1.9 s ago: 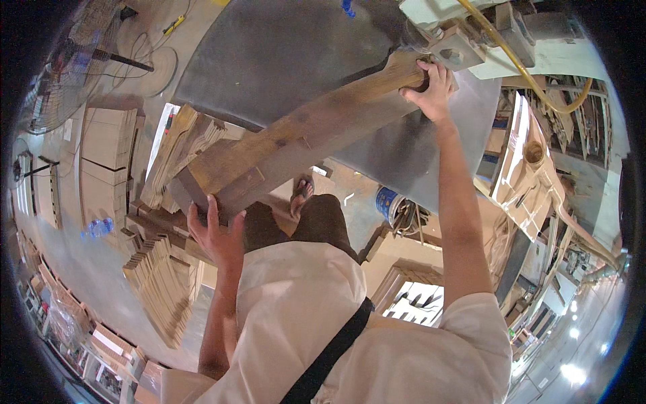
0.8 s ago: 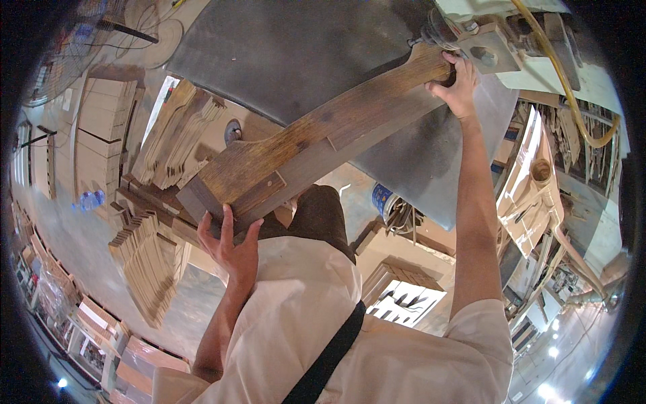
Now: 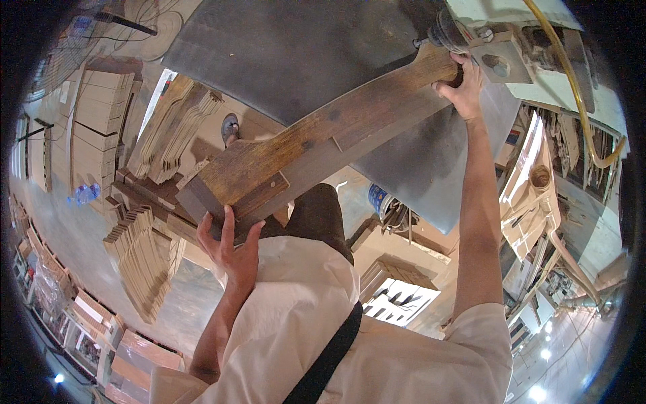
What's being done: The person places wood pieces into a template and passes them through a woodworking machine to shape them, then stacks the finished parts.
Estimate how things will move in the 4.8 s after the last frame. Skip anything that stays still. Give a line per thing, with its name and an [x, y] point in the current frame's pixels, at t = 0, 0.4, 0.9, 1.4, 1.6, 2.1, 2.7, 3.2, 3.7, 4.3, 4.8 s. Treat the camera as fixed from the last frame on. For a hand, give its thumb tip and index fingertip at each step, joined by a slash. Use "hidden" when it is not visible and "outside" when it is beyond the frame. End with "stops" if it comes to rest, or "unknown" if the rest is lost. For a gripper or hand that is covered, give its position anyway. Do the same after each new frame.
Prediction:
wooden template jig with stop blocks: [333, 155] [337, 149] [338, 128] [339, 71] [366, 39] [420, 68] [400, 107] [387, 115] [335, 108] [322, 80] [331, 77]
shaped wood piece with curved edge: [323, 126] [325, 121] [324, 102] [332, 58] [362, 44] [418, 75] [411, 104] [398, 115] [346, 109] [329, 86] [337, 82]
left hand: [256, 226]/[229, 206] [258, 223]/[231, 202] [257, 203]/[227, 179] [242, 115]/[217, 81] [267, 66]/[247, 24] [341, 31]/outside [355, 41]/[380, 9] [347, 48]/[377, 18] [305, 23]/[317, 4] [291, 17]/[299, 0] [282, 47]/[308, 23]
right hand: [437, 85]/[452, 56] [437, 81]/[452, 55] [438, 68]/[443, 73] [449, 91]/[453, 84] [457, 110]/[466, 105] [449, 173]/[474, 184] [403, 217]/[423, 237] [378, 229]/[396, 251] [356, 219]/[386, 238] [360, 174]/[397, 193] [384, 173]/[419, 193]

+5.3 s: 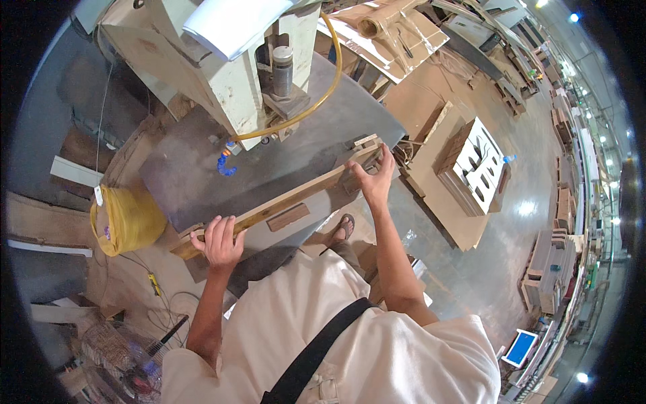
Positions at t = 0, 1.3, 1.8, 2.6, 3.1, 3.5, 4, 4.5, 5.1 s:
shaped wood piece with curved edge: [283, 201] [411, 310] [426, 335] [444, 399] outside outside outside [422, 397] [422, 397]
rectangular yellow-brown wood plank: hidden [393, 312] [393, 312] [393, 312] [393, 312] [393, 312] [393, 312] [393, 312] [397, 294]
left hand: [240, 230]/[231, 217] [303, 253]/[315, 241] [349, 289]/[365, 275] [391, 355]/[392, 347] [377, 331]/[377, 323] [331, 251]/[324, 248] [330, 252]/[324, 248] [304, 268]/[299, 261] [264, 282]/[256, 271]
right hand: [354, 164]/[386, 146] [410, 281]/[424, 290] [407, 315]/[398, 311] [401, 356]/[390, 357] [372, 396]/outside [361, 398]/outside [370, 397]/[372, 403] [360, 331]/[371, 336] [347, 319]/[359, 325]

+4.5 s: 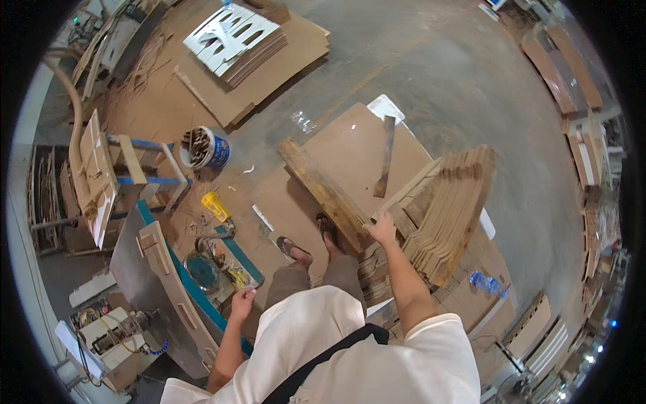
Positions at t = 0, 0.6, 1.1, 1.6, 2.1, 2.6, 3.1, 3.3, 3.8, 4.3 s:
wooden template jig with stop blocks: [177, 301] [177, 301] [177, 301] [168, 329] [186, 346] [183, 349] [180, 341] [181, 339] [194, 328] [187, 319]
rectangular yellow-brown wood plank: [323, 194] [315, 182] [306, 190] [237, 197] [209, 260] [200, 301] [198, 305] [197, 306] [189, 322] [181, 315]
left hand: [254, 291]/[253, 290] [259, 328]/[254, 328] [272, 303]/[270, 302] [219, 347]/[215, 354] [223, 350]/[218, 358] [222, 359]/[221, 361] [224, 352]/[219, 360] [227, 350]/[220, 359] [225, 350]/[218, 355] [232, 348]/[221, 356]
right hand: [364, 226]/[379, 210] [350, 232]/[365, 216] [349, 216]/[366, 198] [289, 193]/[311, 186] [212, 214]/[210, 197] [170, 269]/[165, 252] [175, 272]/[171, 257] [169, 275]/[168, 261] [174, 274]/[166, 263] [176, 242]/[165, 231]

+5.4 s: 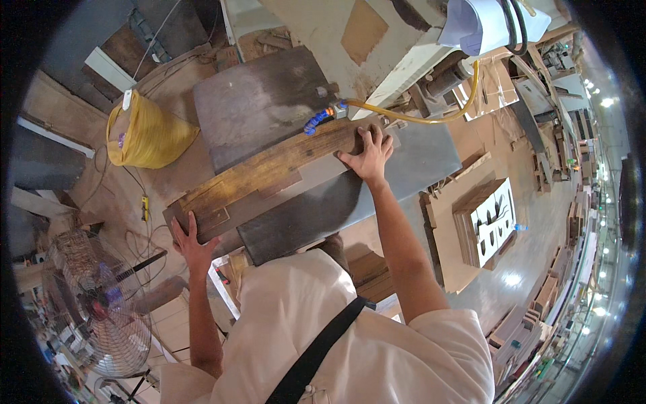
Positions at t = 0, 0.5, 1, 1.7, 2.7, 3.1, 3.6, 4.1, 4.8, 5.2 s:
wooden template jig with stop blocks: [285, 184] [288, 177] [294, 174] [297, 169] [301, 163] [303, 162] [307, 160] [317, 156] [322, 152] [325, 152]
rectangular yellow-brown wood plank: [275, 165] [279, 159] [286, 156] [289, 151] [292, 146] [296, 145] [301, 143] [310, 139] [315, 135] [317, 136]
left hand: [217, 240]/[190, 212] [221, 236]/[193, 209] [224, 228]/[197, 199] [228, 223]/[199, 195] [231, 215]/[203, 187] [235, 209]/[205, 184] [236, 211]/[206, 183] [241, 209]/[213, 179] [248, 206]/[219, 178] [252, 203]/[223, 174]
right hand: [339, 155]/[361, 130] [342, 153]/[365, 126] [348, 149]/[372, 125] [349, 146]/[373, 121] [358, 135]/[363, 121] [354, 144]/[364, 123] [361, 135]/[371, 116] [370, 131]/[387, 112] [377, 124]/[392, 112] [377, 125]/[394, 113]

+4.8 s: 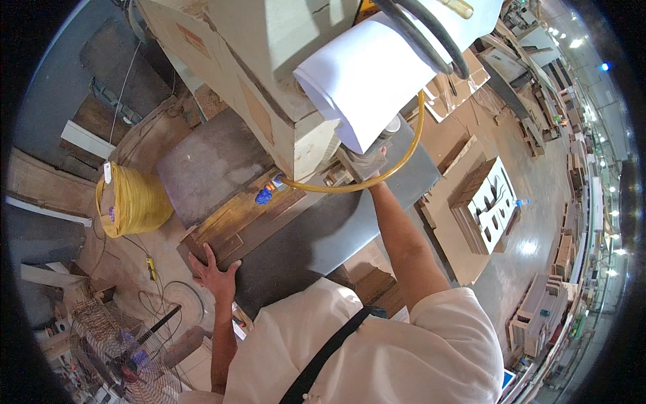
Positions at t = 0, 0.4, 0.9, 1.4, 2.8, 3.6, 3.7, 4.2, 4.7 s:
wooden template jig with stop blocks: [293, 201] [296, 199] [294, 196] [296, 196] [295, 198] [297, 194] [298, 194] [301, 189] [305, 187]
left hand: [238, 264]/[204, 245] [240, 261]/[206, 242] [239, 260]/[206, 240] [246, 250]/[210, 231] [247, 250]/[216, 233] [253, 246]/[220, 228] [253, 246]/[221, 228] [257, 243]/[226, 225] [261, 240]/[229, 221]
right hand: [342, 157]/[355, 139] [344, 156]/[358, 139] [344, 163]/[355, 136] [286, 207]/[300, 177] [281, 207]/[291, 183] [288, 202]/[297, 177] [289, 202]/[298, 176] [293, 198]/[303, 174] [296, 195]/[308, 170]

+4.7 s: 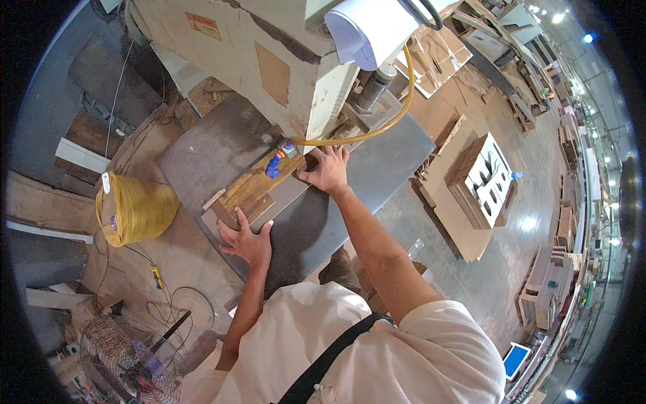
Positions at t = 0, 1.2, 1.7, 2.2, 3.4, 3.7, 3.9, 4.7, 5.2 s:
wooden template jig with stop blocks: [308, 167] [314, 162] [317, 160] [318, 159] [321, 161] [323, 160] [325, 160] [329, 158] [331, 158]
rectangular yellow-brown wood plank: [294, 159] [296, 156] [298, 156] [296, 157] [292, 164] [293, 165] [294, 166] [300, 166] [306, 165]
left hand: [269, 225]/[237, 208] [275, 219]/[243, 202] [277, 217]/[246, 199] [280, 215]/[249, 197] unknown
right hand: [300, 174]/[309, 151] [307, 170]/[316, 148] [309, 169]/[318, 144] [313, 168]/[321, 142] [317, 165]/[329, 137] [320, 161]/[335, 137] [322, 162]/[335, 137] [330, 157]/[336, 132] [336, 155]/[340, 129]

